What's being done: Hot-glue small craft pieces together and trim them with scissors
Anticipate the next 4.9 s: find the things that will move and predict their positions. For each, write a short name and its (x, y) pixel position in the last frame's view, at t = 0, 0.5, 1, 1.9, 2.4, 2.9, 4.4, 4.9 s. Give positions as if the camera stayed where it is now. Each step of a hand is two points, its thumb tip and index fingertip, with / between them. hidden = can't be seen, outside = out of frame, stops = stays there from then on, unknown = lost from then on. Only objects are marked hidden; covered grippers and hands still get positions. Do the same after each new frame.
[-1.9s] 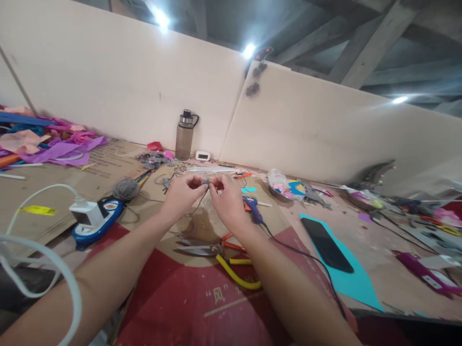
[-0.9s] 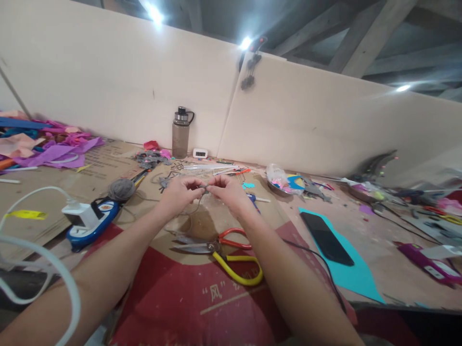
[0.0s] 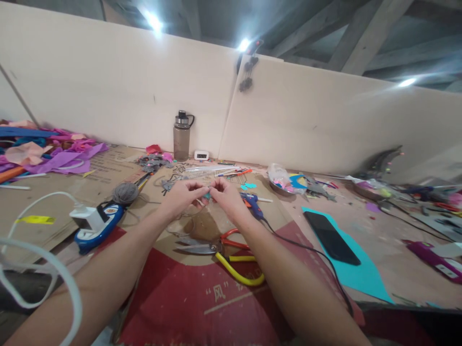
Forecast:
small teal craft piece with gray yarn: (207, 194) (203, 185) (205, 186) (202, 189) (152, 157) (136, 153) (194, 176) (195, 177)
blue hot glue gun: (251, 202) (251, 202) (251, 202) (251, 202) (251, 202) (251, 202) (238, 171) (229, 181)
left hand: (211, 189)/(210, 194) (204, 181)/(203, 183) (206, 181)/(204, 184) (204, 184)/(201, 189) (150, 155)/(148, 159) (133, 150)/(135, 155) (194, 175)/(192, 177) (194, 174)/(192, 177)
right hand: (208, 188)/(212, 189) (203, 188)/(208, 185) (207, 185)/(211, 189) (209, 184)/(209, 186) (227, 183)/(226, 187) (249, 199)/(250, 199) (231, 186)/(233, 176) (225, 196)/(223, 187)

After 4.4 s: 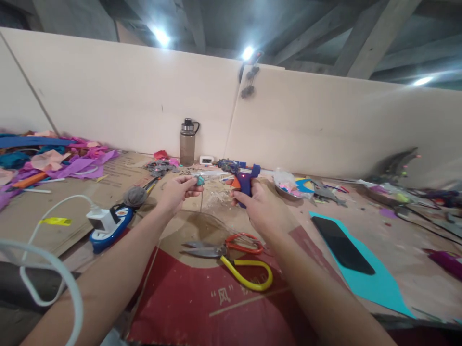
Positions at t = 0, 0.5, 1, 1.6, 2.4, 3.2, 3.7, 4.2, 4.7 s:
small teal craft piece with gray yarn: (200, 180) (201, 180) (202, 182) (202, 181) (199, 180) (203, 183) (205, 185) stops
blue hot glue gun: (243, 175) (233, 185) (231, 186) (230, 187) (247, 185) (253, 204) stops
left hand: (200, 178)/(198, 181) (200, 178)/(198, 181) (202, 179)/(199, 182) (201, 179)/(199, 181) (198, 178)/(194, 182) (201, 181)/(199, 182) (207, 184)/(205, 183) (207, 184)/(205, 185) (207, 184)/(206, 188)
right hand: (236, 189)/(238, 180) (230, 200)/(228, 190) (229, 200)/(226, 191) (228, 201)/(226, 192) (245, 195)/(245, 194) (202, 188)/(210, 180) (211, 185)/(213, 188) stops

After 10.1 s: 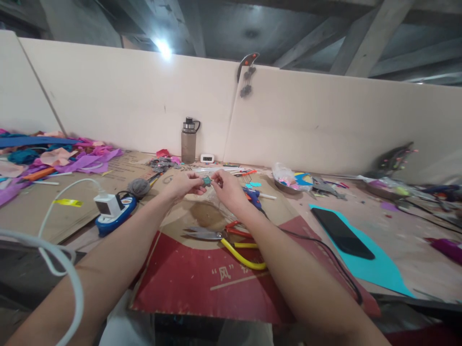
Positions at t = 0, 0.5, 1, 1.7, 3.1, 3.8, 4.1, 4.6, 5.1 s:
small teal craft piece with gray yarn: (207, 181) (211, 180) (211, 185) (205, 177) (191, 169) (193, 172) stops
blue hot glue gun: (253, 197) (253, 197) (253, 197) (253, 197) hidden (220, 173) stops
left hand: (207, 183)/(204, 183) (210, 181)/(206, 181) (211, 184)/(209, 182) (208, 179)/(205, 176) (196, 171)/(189, 174) (198, 174)/(191, 176) stops

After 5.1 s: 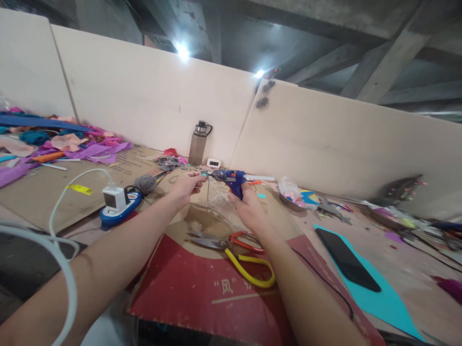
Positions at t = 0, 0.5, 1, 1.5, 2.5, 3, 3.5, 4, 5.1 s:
small teal craft piece with gray yarn: (204, 175) (205, 175) (199, 170) (207, 173) (220, 183) (223, 186) (225, 187) (224, 187) (228, 189)
blue hot glue gun: (234, 181) (230, 182) (246, 179) (252, 191) (261, 212) hidden hidden hidden hidden
left hand: (209, 178)/(203, 178) (209, 178)/(203, 180) (205, 173)/(199, 173) (211, 177)/(204, 178) (224, 186)/(218, 184) (228, 191)/(223, 187) (229, 192)/(223, 189) (228, 191)/(223, 187) (231, 193)/(230, 194)
right hand: (230, 193)/(230, 179) (230, 195)/(228, 186) (238, 189)/(239, 183) unknown

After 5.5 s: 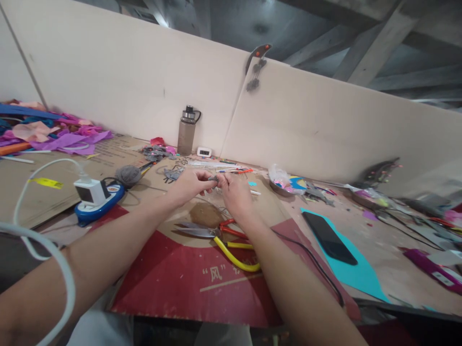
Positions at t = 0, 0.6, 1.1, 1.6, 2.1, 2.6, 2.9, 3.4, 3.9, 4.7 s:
left hand: (217, 184)/(217, 187) (211, 180)/(212, 183) (216, 180)/(217, 181) (213, 181)/(211, 185) (215, 179)/(214, 177) (217, 175)/(213, 179) (213, 174)/(209, 177) (216, 174)/(214, 178) stops

